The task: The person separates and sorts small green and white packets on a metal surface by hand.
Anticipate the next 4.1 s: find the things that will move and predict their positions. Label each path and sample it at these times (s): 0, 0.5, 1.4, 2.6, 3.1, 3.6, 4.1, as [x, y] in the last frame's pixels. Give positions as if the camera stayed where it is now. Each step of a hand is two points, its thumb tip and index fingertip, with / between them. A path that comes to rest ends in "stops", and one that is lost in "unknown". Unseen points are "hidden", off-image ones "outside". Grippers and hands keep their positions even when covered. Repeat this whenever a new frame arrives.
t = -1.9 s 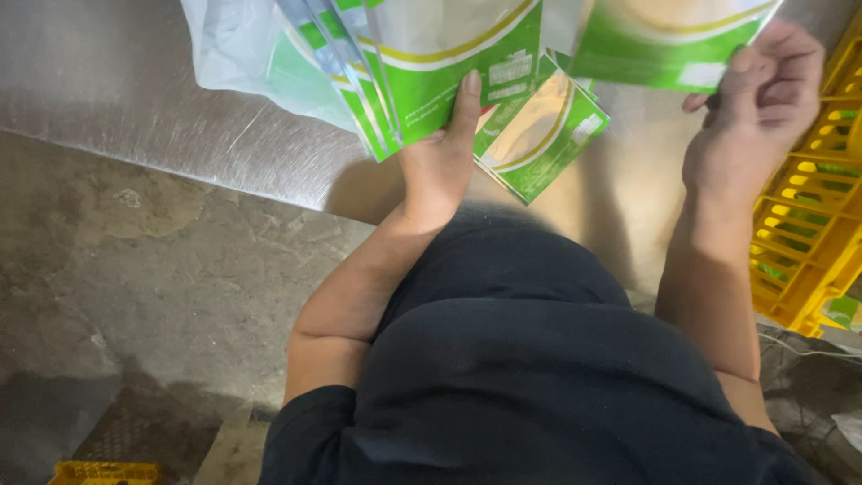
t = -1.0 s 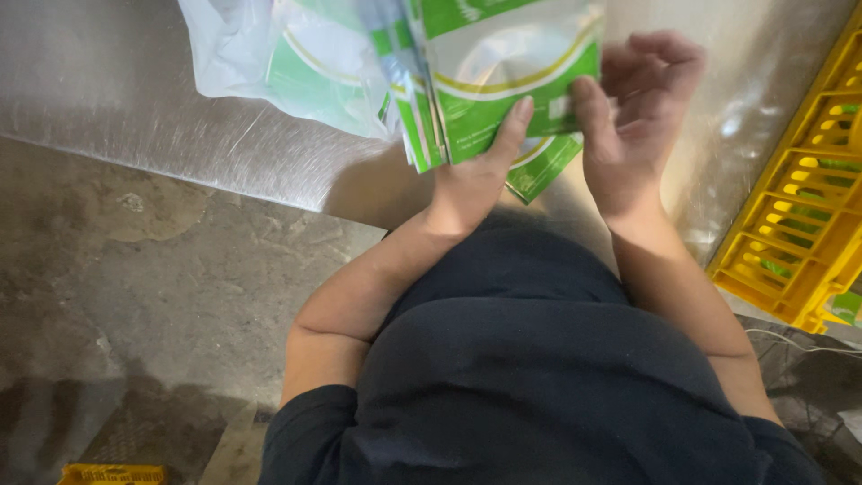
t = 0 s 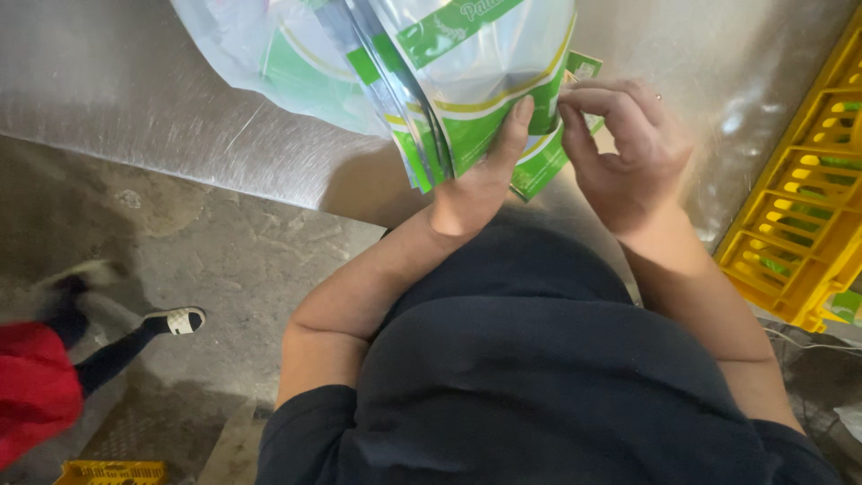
stack of green and white packets: [461, 84] [469, 82] [472, 85] [440, 77] [437, 79] [430, 73] [478, 90]
green and white packet: [488, 74] [496, 73] [508, 72] [467, 66] [464, 68] [458, 62] hidden
green and white packet: [543, 162] [543, 162] [543, 162] [543, 162] [543, 162] [596, 93] [572, 75]
small white sticker: hidden hidden hidden [784, 13] [749, 18] hidden hidden
left hand: [528, 116]/[514, 91] [531, 118]/[522, 94] [522, 125]/[531, 100] [480, 121]/[492, 90] [477, 113]/[490, 82] [480, 109]/[487, 78] [536, 135]/[530, 115]
right hand: [565, 103]/[572, 102] [587, 93]/[594, 90] [581, 100]/[591, 101] [797, 30]/[786, 29] [618, 113]/[647, 93] [661, 106]/[652, 103] [607, 90]/[611, 95]

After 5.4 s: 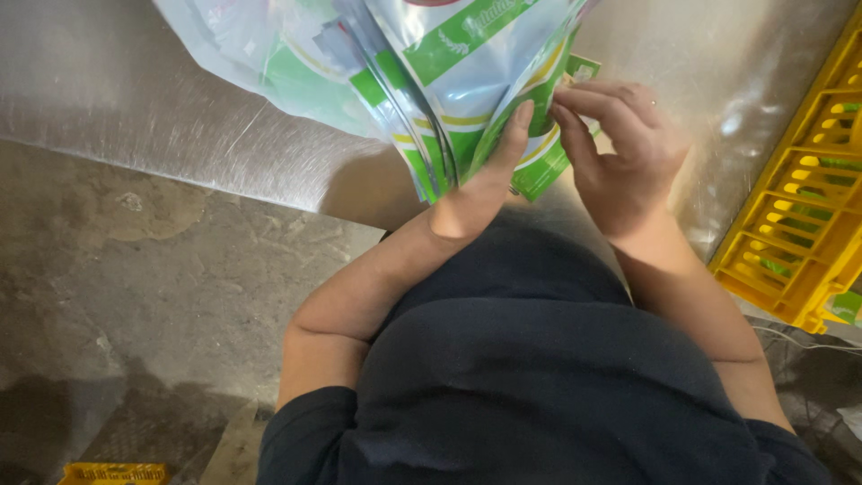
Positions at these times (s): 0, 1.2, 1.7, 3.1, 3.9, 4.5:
stack of green and white packets: [458, 88] [439, 76] [439, 78] [435, 79] [452, 79] [485, 84]
green and white packet: [519, 74] [473, 63] [473, 63] [467, 64] [481, 65] hidden
green and white packet: [541, 164] [541, 164] [541, 164] [541, 164] [646, 56] [532, 78]
small white sticker: hidden [728, 38] [765, 6] hidden hidden hidden
left hand: [517, 130]/[528, 101] [484, 119]/[484, 82] [491, 97]/[489, 87] [489, 96]/[482, 83] [479, 120]/[489, 89] [541, 130]/[543, 106]
right hand: [565, 107]/[564, 96] [747, 28]/[748, 20] [777, 15]/[779, 25] [613, 109]/[631, 87] [702, 56]/[699, 77] [593, 79]/[614, 76]

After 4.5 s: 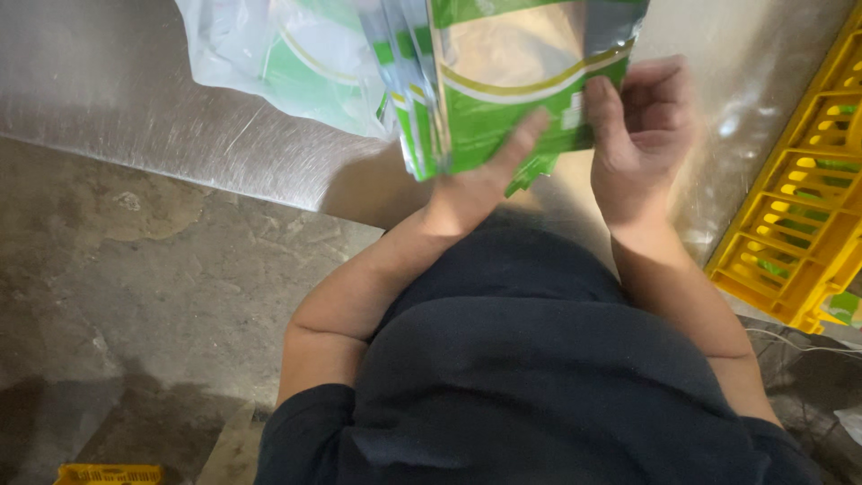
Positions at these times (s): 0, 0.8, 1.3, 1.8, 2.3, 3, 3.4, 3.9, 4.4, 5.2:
stack of green and white packets: [485, 84] [460, 87] [450, 84] [451, 90] [457, 89] [437, 81] [437, 83] [437, 82] [429, 82] [429, 79]
green and white packet: [532, 78] [527, 83] [519, 78] [527, 82] [526, 78] [480, 67] [479, 68] [479, 68] [469, 67] [466, 65]
green and white packet: [532, 171] [532, 171] [532, 171] [532, 171] [532, 171] [532, 171] [532, 171] [532, 171] [532, 171] [688, 42]
small white sticker: hidden hidden hidden hidden [561, 93] [672, 37] [722, 31] [745, 3] hidden hidden
left hand: [541, 130]/[542, 106] [528, 128]/[527, 100] [522, 128]/[524, 103] [526, 129]/[531, 103] [531, 131]/[528, 101] [501, 108]/[481, 82] [501, 110]/[486, 95] [494, 110]/[488, 90] [486, 97]/[481, 87] [489, 99]/[488, 87]
right hand: [593, 79]/[614, 76] [573, 103]/[570, 94] [564, 115]/[566, 96] [570, 112]/[571, 102] [567, 108]/[576, 97] [680, 45]/[685, 34] [741, 26]/[730, 35] [757, 15]/[753, 29] [608, 89]/[627, 71] [759, 54]/[762, 64]

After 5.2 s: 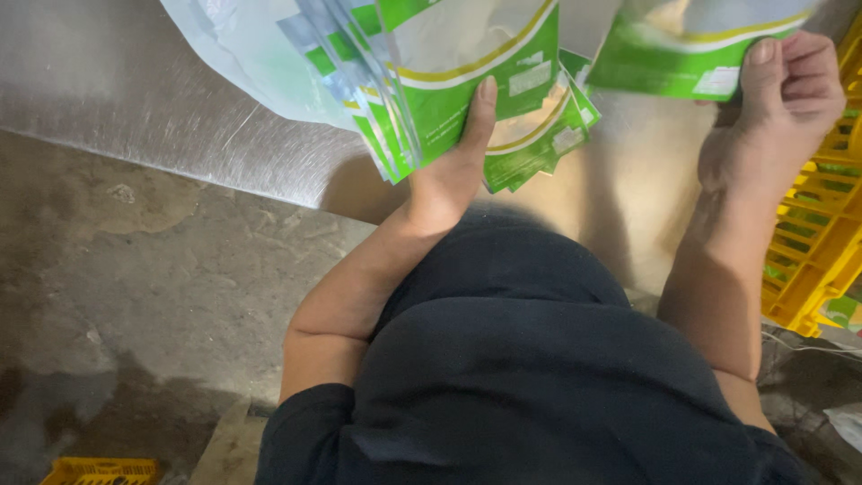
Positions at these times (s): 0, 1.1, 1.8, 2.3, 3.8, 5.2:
stack of green and white packets: [431, 78] [456, 83] [447, 88] [455, 89] [426, 76] [424, 80]
green and white packet: [694, 43] [497, 73] [501, 78] [501, 79] [460, 67] [459, 70]
small white sticker: [719, 81] [557, 92] hidden hidden [726, 20] hidden
left hand: [491, 99]/[490, 87] [524, 118]/[516, 95] [530, 122]/[528, 108] [534, 122]/[529, 100] [490, 96]/[485, 78] [489, 93]/[488, 78]
right hand: [761, 57]/[764, 67] [567, 109]/[571, 92] [569, 110]/[568, 103] [574, 110]/[577, 105] [738, 6]/[733, 24] [577, 119]/[603, 104]

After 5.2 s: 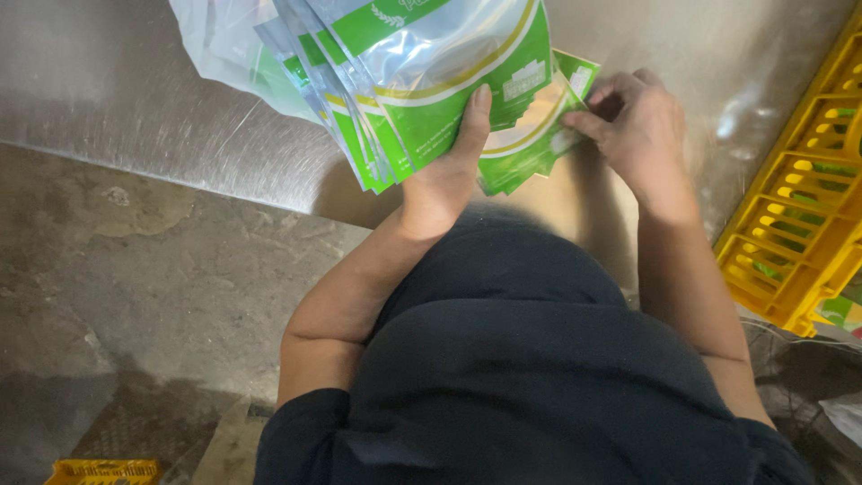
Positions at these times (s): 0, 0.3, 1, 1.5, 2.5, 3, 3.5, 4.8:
stack of green and white packets: [418, 84] [415, 82] [454, 81] [469, 92] [439, 93] [433, 92] [427, 93] [441, 85]
green and white packet: [451, 74] [452, 72] [481, 74] hidden hidden hidden hidden hidden
green and white packet: [528, 139] [547, 106] [660, 42] [541, 66] [530, 81] [508, 89] [486, 90] [492, 68]
left hand: [483, 95]/[481, 81] [483, 98]/[478, 79] [513, 110]/[501, 90] [545, 158]/[546, 124] [516, 138]/[529, 105] [513, 135]/[521, 109] [512, 133]/[527, 109] [500, 115]/[506, 95]
right hand: [573, 119]/[599, 104] [609, 101]/[603, 93] [715, 47]/[728, 63] [570, 73]/[594, 44] [557, 112]/[556, 103] [544, 104]/[549, 97] [544, 114]/[550, 104] [642, 63]/[644, 47]

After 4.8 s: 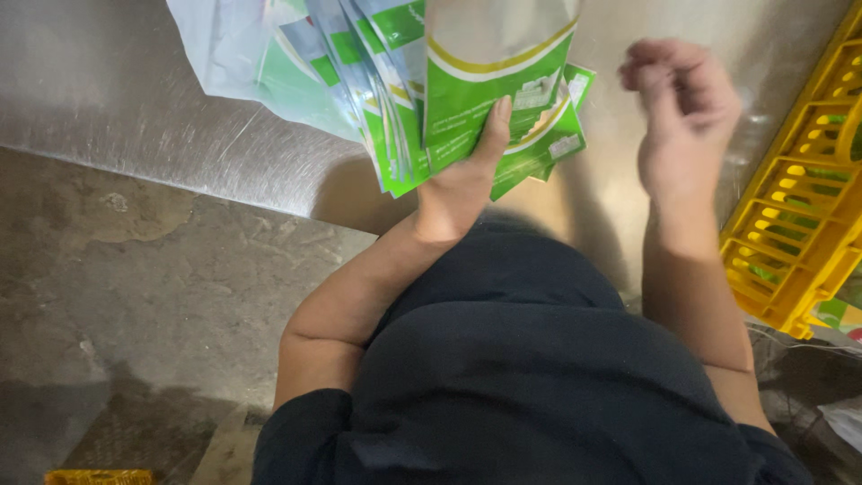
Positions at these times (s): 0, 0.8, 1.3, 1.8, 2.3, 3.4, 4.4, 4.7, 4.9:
stack of green and white packets: [442, 88] [438, 87] [427, 86] [429, 85] [469, 96] [458, 93] [441, 90] stops
green and white packet: [539, 141] [539, 141] [539, 141] [624, 60] [532, 66] [507, 80] [484, 77] stops
small white sticker: hidden hidden hidden hidden [570, 111] hidden [664, 37] [701, 23] [723, 15]
left hand: [500, 118]/[506, 99] [503, 117]/[495, 98] [492, 116]/[493, 97] [497, 109]/[489, 94] [540, 141]/[533, 114] [525, 133]/[531, 107] [482, 121]/[496, 92] [485, 121]/[501, 94] [487, 124]/[502, 97]
right hand: [640, 69]/[641, 53] [723, 34]/[716, 17] [645, 69]/[653, 61] [670, 61]/[670, 78] [587, 66]/[605, 52] [563, 113]/[563, 110] [684, 37]/[676, 35] [715, 34]/[705, 39] [739, 21]/[723, 42]

